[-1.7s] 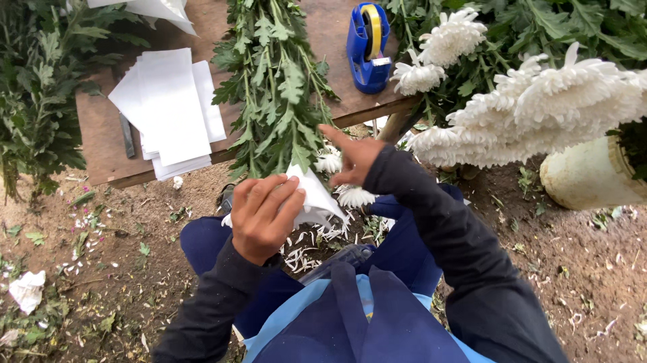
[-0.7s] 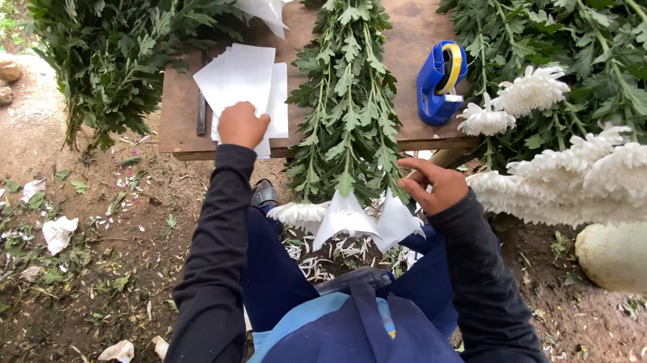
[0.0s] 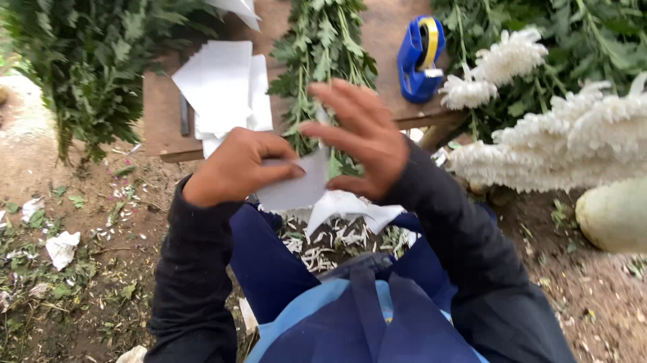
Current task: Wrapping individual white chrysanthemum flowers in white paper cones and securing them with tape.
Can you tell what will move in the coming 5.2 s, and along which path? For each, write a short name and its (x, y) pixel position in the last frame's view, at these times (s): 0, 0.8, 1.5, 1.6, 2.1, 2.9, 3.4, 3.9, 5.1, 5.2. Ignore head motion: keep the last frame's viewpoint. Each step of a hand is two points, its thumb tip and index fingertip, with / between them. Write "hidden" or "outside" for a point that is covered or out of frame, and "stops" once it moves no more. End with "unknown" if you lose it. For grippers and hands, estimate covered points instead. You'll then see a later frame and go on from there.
white paper sheet: (296, 182) (132, 145) (234, 145) (238, 138) (234, 101) (211, 116) stops
white chrysanthemum with leafy stem: (291, 204) (291, 206) (302, 159) (309, 164) (324, 165) (304, 174) (310, 177) (315, 175) (278, 118) (278, 113)
left hand: (301, 176)/(295, 176) (110, 188)/(85, 160) (267, 123)/(287, 103) (256, 117)/(285, 103) (206, 98)/(164, 79) (300, 137)/(298, 143) (313, 139)/(301, 138) (310, 137)/(301, 140) (281, 121)/(290, 115) (280, 120)/(288, 113)
right hand: (328, 197)/(303, 131) (292, 186)/(292, 190) (337, 97)/(303, 131) (336, 108)/(303, 143) (356, 115)/(321, 143) (306, 141)/(302, 133) (307, 169)/(305, 160) (311, 123)/(306, 132) (332, 108)/(327, 111) (322, 150)/(318, 148)

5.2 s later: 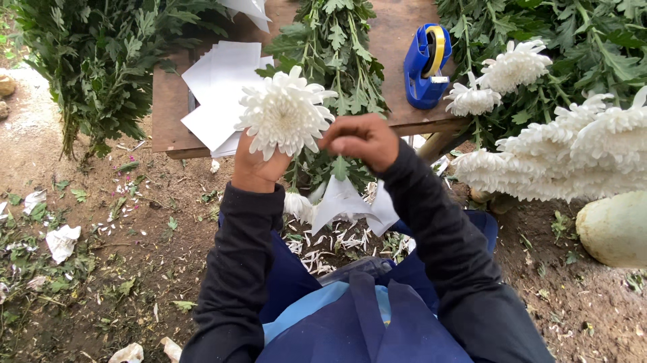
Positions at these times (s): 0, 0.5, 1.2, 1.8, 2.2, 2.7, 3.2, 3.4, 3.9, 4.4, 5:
white paper sheet: (220, 118) (220, 118) (220, 118) (220, 118) (220, 118) (230, 111) (193, 167) (284, 184) (345, 188) (349, 187) (331, 188)
white chrysanthemum with leafy stem: (285, 113) (287, 130) (286, 135) (308, 140) (343, 162) (343, 178) (393, 172) (404, 162) (418, 151) (401, 150) (362, 175)
left hand: (286, 120)/(295, 113) (284, 118)/(293, 108) (280, 120)/(291, 106) (288, 122)/(298, 107) (331, 135)/(319, 108) (221, 121)/(210, 133) (179, 171)/(181, 144) (253, 179)/(258, 163) (304, 194)/(313, 182) (322, 194)/(331, 180) (321, 180)/(329, 180)
right hand: (329, 150)/(325, 148) (316, 117)/(314, 112) (315, 128)/(315, 128) (325, 109)/(323, 101) (363, 135)/(337, 137) (378, 143)/(336, 162) (435, 144)/(391, 163) (454, 126)/(395, 149) (457, 118)/(403, 138) (433, 116)/(386, 133) (366, 192)/(353, 164)

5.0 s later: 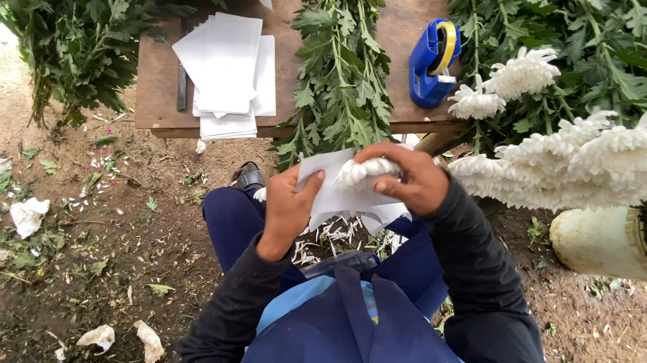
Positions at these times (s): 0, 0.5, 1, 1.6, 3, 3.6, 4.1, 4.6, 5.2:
white paper sheet: (339, 187) (344, 185) (329, 180) (302, 176) (341, 196) (339, 198) (336, 198) (328, 198) (328, 198)
white chrysanthemum with leafy stem: (367, 173) (339, 186) (308, 172) (297, 170) (334, 195) (333, 197) (333, 196) (327, 197) (326, 198)
left hand: (321, 173)/(329, 174) (303, 171)/(311, 174) (289, 165)/(283, 154) (280, 153)/(259, 157) (327, 192)/(332, 195) (327, 195)/(328, 193) (330, 195)/(325, 202) (320, 196)/(320, 201) (324, 199)/(324, 206)
right hand: (371, 191)/(357, 161) (379, 173)/(382, 151) (351, 168)/(359, 148) (336, 163)/(336, 152) (442, 67)/(451, 81) (439, 87)/(433, 91) (411, 110)/(412, 106) (336, 165)/(327, 158) (325, 189)/(328, 199)

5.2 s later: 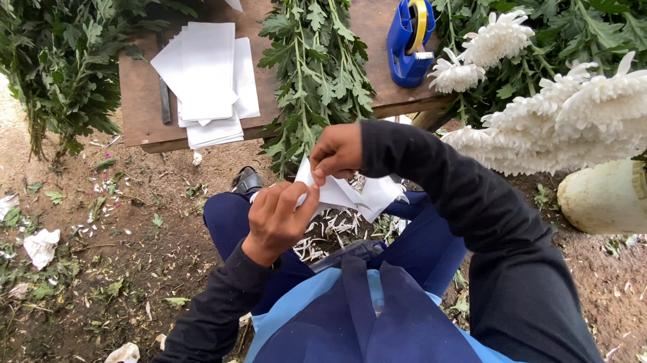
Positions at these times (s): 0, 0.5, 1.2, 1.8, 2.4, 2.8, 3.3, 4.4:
white paper sheet: (318, 190) (317, 186) (320, 184) (318, 184) (283, 200) stops
white chrysanthemum with leafy stem: (318, 190) (317, 186) (320, 184) (318, 184) (283, 200) stops
white paper sheet: (208, 71) (208, 71) (208, 71) (208, 71) (208, 71) (208, 59) (208, 63) (247, 146)
left hand: (311, 189)/(312, 196) (325, 191)/(322, 197) (321, 188)/(318, 193) (308, 183)/(309, 191) (222, 95)/(212, 84) (236, 104)/(217, 97) (223, 105)/(214, 97) (254, 177)/(247, 156)
right hand: (315, 180)/(319, 190) (318, 179)/(333, 187) (324, 167)/(318, 153) (332, 167)/(308, 163) (371, 186)/(360, 180) (360, 196)/(352, 190) (365, 196)/(355, 192) (359, 101)/(369, 82)

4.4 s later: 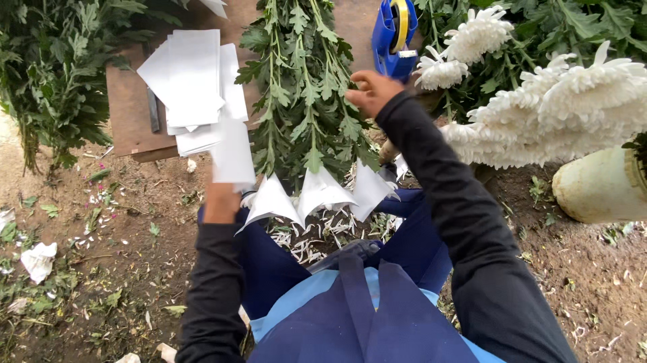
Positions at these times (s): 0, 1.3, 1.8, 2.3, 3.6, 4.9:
white paper sheet: (233, 151) (254, 65) (187, 139) (235, 168) (314, 186) (353, 179)
white chrysanthemum with leafy stem: hidden (351, 187) (338, 197) (407, 98) (333, 186) (365, 183)
left hand: (241, 182)/(234, 161) (215, 95)/(205, 71) (164, 154)/(152, 128) (210, 177)/(209, 146) (294, 195)/(301, 186) (331, 186)/(323, 172)
right hand: (340, 101)/(350, 82) (393, 83)/(389, 76) (343, 187)/(327, 178) (468, 57)/(377, 77) (353, 171)/(354, 140) (375, 176)/(378, 162)

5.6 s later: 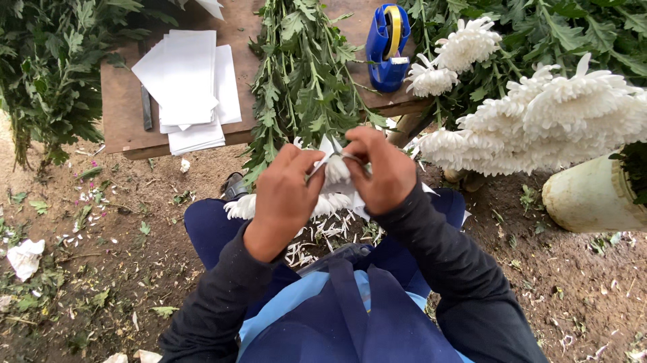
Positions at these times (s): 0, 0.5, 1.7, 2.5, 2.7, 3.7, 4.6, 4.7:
white paper sheet: (332, 163) (333, 166) (326, 186) (324, 184) (321, 186) (329, 185) (355, 195) (355, 195)
white chrysanthemum with leafy stem: (336, 169) (333, 166) (326, 186) (324, 184) (321, 186) (329, 185) (355, 195) (355, 195)
left hand: (323, 168)/(322, 163) (328, 184)/(327, 183) (318, 194)/(321, 197) (313, 191)/(317, 193) (313, 192)/(316, 194) (319, 189)/(318, 196) (215, 97)/(197, 94) (213, 99)/(194, 94)
right hand: (343, 161)/(344, 140) (331, 200)/(316, 186) (393, 73)/(392, 77) (322, 162)/(320, 152) (324, 179)/(306, 142) (345, 153)/(327, 150) (372, 187)/(373, 155) (374, 187)/(374, 158)

